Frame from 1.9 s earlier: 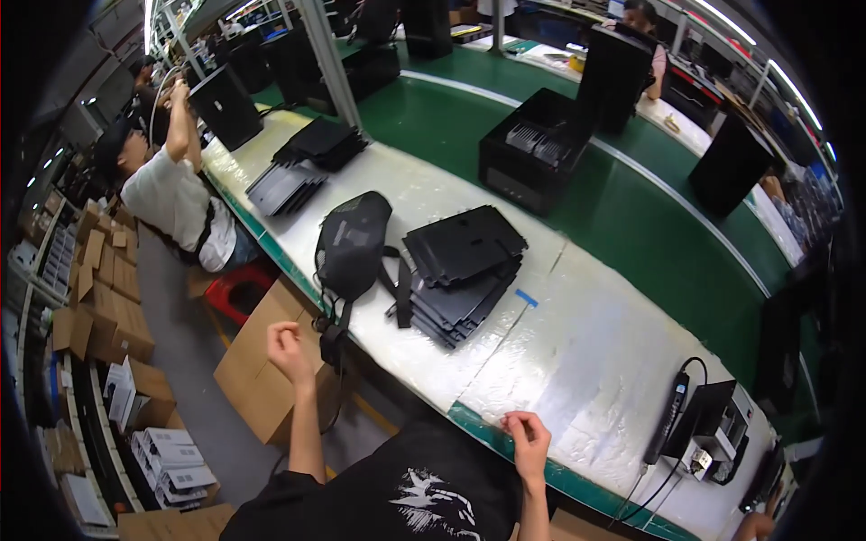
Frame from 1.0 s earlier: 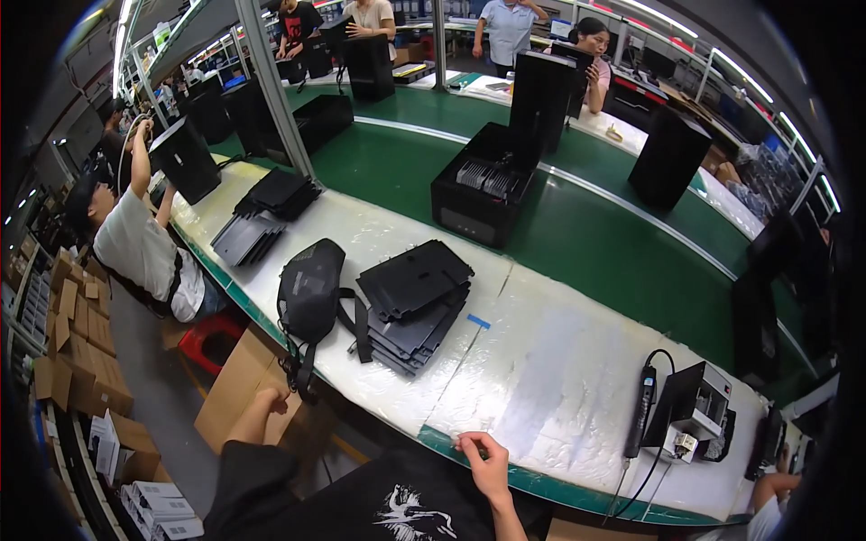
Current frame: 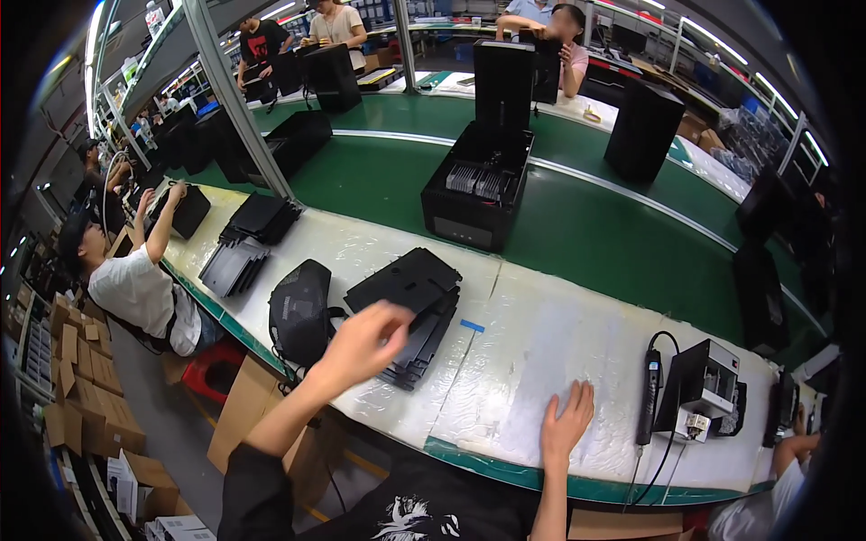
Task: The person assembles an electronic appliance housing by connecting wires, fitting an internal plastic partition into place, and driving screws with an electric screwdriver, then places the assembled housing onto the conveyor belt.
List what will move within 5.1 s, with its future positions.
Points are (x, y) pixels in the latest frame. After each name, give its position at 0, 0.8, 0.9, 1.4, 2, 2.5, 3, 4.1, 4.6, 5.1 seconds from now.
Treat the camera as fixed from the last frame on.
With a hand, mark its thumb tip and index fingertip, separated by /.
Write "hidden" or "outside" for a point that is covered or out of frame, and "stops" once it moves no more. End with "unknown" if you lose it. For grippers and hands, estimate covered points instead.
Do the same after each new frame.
black appliance housing: (478, 187) (489, 186) (495, 186) (555, 282) (547, 384) (554, 373) stops
bundled black power cord: hidden hidden hidden hidden hidden (568, 353) (671, 454) (557, 500) (571, 507) (572, 482)
left hand: (402, 332)/(406, 321) (487, 218)/(500, 206) (504, 213)/(514, 201) (552, 346)/(566, 335) (536, 497)/(546, 490) (529, 488)/(544, 483) (551, 490)/(564, 460) (548, 487)/(558, 478) (546, 488)/(558, 480) (554, 477)/(555, 472)
right hand: (560, 401)/(575, 386) (552, 397)/(570, 384) (551, 395)/(568, 381) (571, 397)/(582, 387) (619, 379)/(615, 361) (576, 378)/(584, 323) (685, 459)/(673, 420) (564, 501)/(577, 495) (568, 504)/(565, 512) (572, 489)/(581, 483)

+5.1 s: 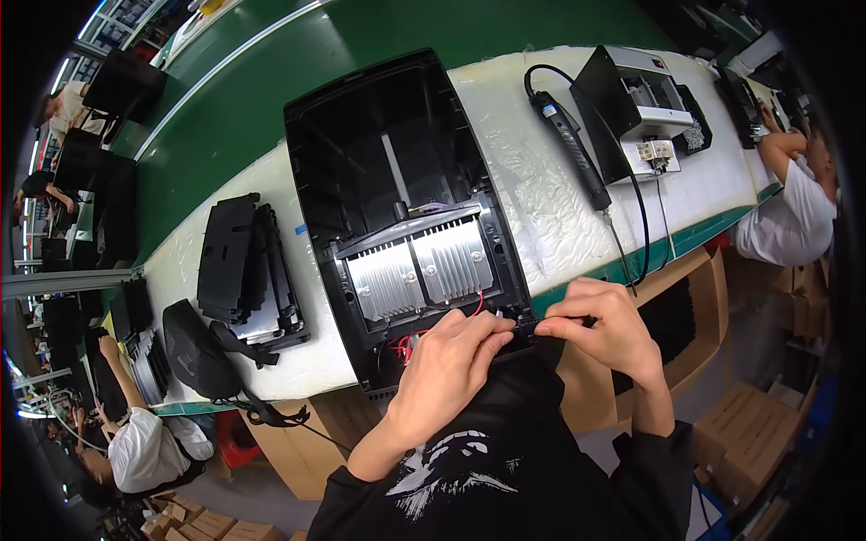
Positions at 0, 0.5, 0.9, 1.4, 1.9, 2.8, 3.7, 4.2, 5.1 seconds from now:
black appliance housing: (406, 223) (418, 222) (424, 215) (411, 218) stops
black plastic partition panel: (227, 257) (227, 257) (227, 257) (239, 250) (245, 264) (394, 164) (389, 182) (391, 199) (408, 190)
bundled black power cord: (534, 329) (549, 321) hidden hidden hidden (559, 323) stops
left hand: (505, 336)/(504, 327) (513, 334)/(515, 324) (436, 327)/(435, 306) (267, 272)/(215, 236) (270, 291)/(214, 260) (294, 205)/(294, 176) (301, 217)/(296, 201) (308, 227)/(285, 191) (376, 207)/(389, 188)
right hand: (544, 330)/(551, 315) (549, 324)/(551, 323) (556, 309)/(553, 303) (561, 290)/(549, 294) (563, 273)/(556, 271) (458, 171)/(474, 155) (453, 177)/(477, 147) (448, 187)/(477, 104) (446, 185)/(447, 168)

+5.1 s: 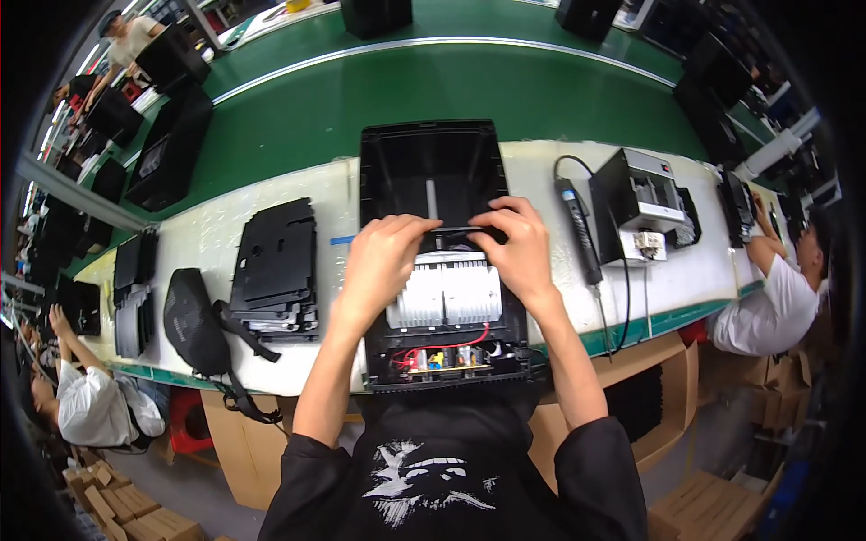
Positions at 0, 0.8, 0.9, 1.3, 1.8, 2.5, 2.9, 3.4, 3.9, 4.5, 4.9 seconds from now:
black appliance housing: (440, 257) (440, 257) (440, 257) (434, 255) (433, 276) (444, 275) stops
black plastic partition panel: (447, 231) (448, 232) (444, 251) stops
black electric screwdriver: (579, 230) (568, 240) (602, 275) (781, 346) (762, 296) (705, 164) (776, 299) (727, 451) (625, 436) (617, 424) (616, 431)
left hand: (418, 237)/(433, 226) (428, 235)/(431, 230) (421, 233)/(428, 224) (372, 308)/(346, 233) (378, 351)/(348, 274) (385, 345)/(360, 271) stops
right hand: (477, 235)/(481, 222) (563, 250)/(583, 227) (587, 284)/(608, 248) (791, 340)/(781, 309) (775, 324)/(747, 269) (722, 148)/(714, 148) (820, 312)/(798, 262) (742, 511)/(744, 468) (618, 519)/(717, 394) (617, 502)/(694, 387) (619, 498)/(683, 382)

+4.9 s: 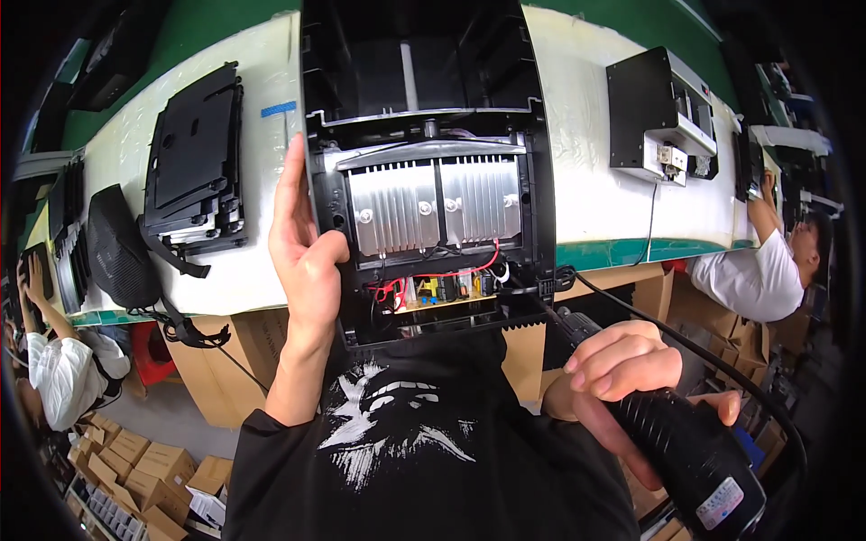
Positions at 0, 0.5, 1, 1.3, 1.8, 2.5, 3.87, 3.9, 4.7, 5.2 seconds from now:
black appliance housing: (428, 149) (430, 149) (433, 153) (435, 149) (436, 147) (436, 147) (443, 145) (442, 144) (438, 139) (449, 140)
black electric screwdriver: (656, 422) (762, 433) (786, 299) (785, 282) (794, 139) (807, 263) (535, 455) (534, 455) (457, 444) (710, 482)
left hand: (338, 246)/(303, 137) (346, 244)/(314, 138) (339, 247)/(308, 141) (340, 246)/(307, 139) (344, 242)/(310, 138) (354, 239)/(317, 141) (390, 228)/(347, 136) (390, 228)/(347, 137) (394, 231)/(349, 138) (386, 240)/(354, 138)

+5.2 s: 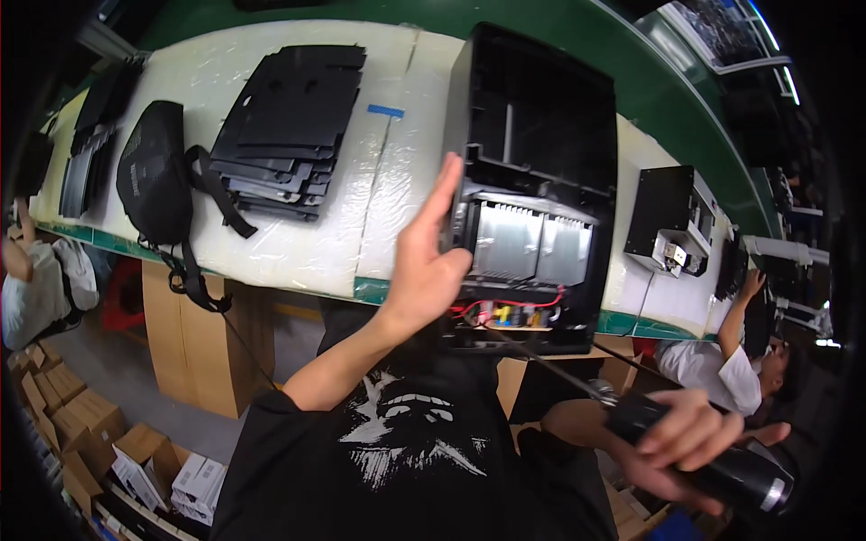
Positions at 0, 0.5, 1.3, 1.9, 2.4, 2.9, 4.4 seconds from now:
black appliance housing: (530, 192) (513, 235) stops
black electric screwdriver: (701, 453) (762, 379) (769, 290) (758, 262) (763, 398) (751, 325) (715, 288)
left hand: (457, 256)/(459, 163) (406, 296)/(420, 194) unknown
right hand: (699, 526)/(783, 417) (757, 411)/(763, 346) (788, 298)/(776, 273) (783, 261)/(771, 246) (765, 477)/(782, 402) (776, 418)/(796, 293) (727, 361)/(709, 238)

